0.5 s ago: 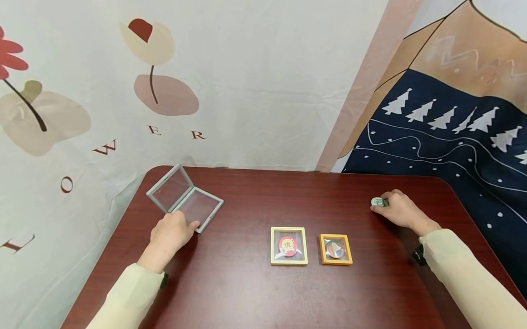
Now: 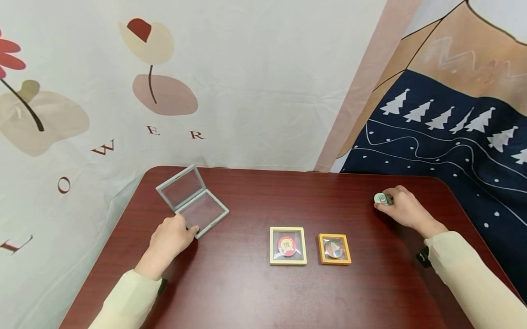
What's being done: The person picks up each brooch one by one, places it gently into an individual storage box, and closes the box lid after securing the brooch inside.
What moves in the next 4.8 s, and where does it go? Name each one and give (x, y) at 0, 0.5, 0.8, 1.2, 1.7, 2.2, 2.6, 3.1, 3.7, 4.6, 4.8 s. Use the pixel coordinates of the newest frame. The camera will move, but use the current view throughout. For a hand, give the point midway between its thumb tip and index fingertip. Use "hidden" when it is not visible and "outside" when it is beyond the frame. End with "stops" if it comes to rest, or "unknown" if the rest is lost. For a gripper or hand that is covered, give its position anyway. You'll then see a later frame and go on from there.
gray hinged storage box with clear panels: (197, 200) (201, 203) (207, 207) (212, 211) (220, 216) (225, 221) (227, 223) (229, 226) (230, 231) stops
round green brooch: (382, 198) (378, 193) (371, 192) (360, 190) (340, 190) (319, 190) (299, 191) (271, 204) (244, 223) (229, 245) (230, 245)
left hand: (183, 236) (183, 236) (187, 238) (191, 241) (197, 245) (199, 249) (201, 250) (202, 252) (201, 257) (200, 260) (199, 261)
right hand: (373, 200) (369, 193) (363, 192) (351, 191) (330, 191) (309, 191) (288, 193) (260, 207) (234, 225) (221, 248) (221, 247)

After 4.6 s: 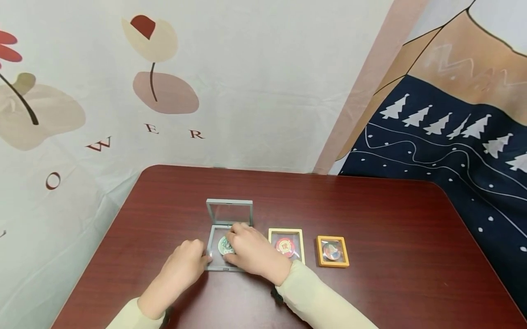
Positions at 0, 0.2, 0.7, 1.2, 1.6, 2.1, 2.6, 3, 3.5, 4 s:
gray hinged storage box with clear panels: (229, 235) (229, 235) (229, 235) (229, 235) (229, 235) (229, 238) (227, 245) stops
right hand: (219, 249) (219, 248) (221, 242) (233, 209) (236, 207) (236, 213) (235, 229) (235, 247) (241, 268) (240, 271)

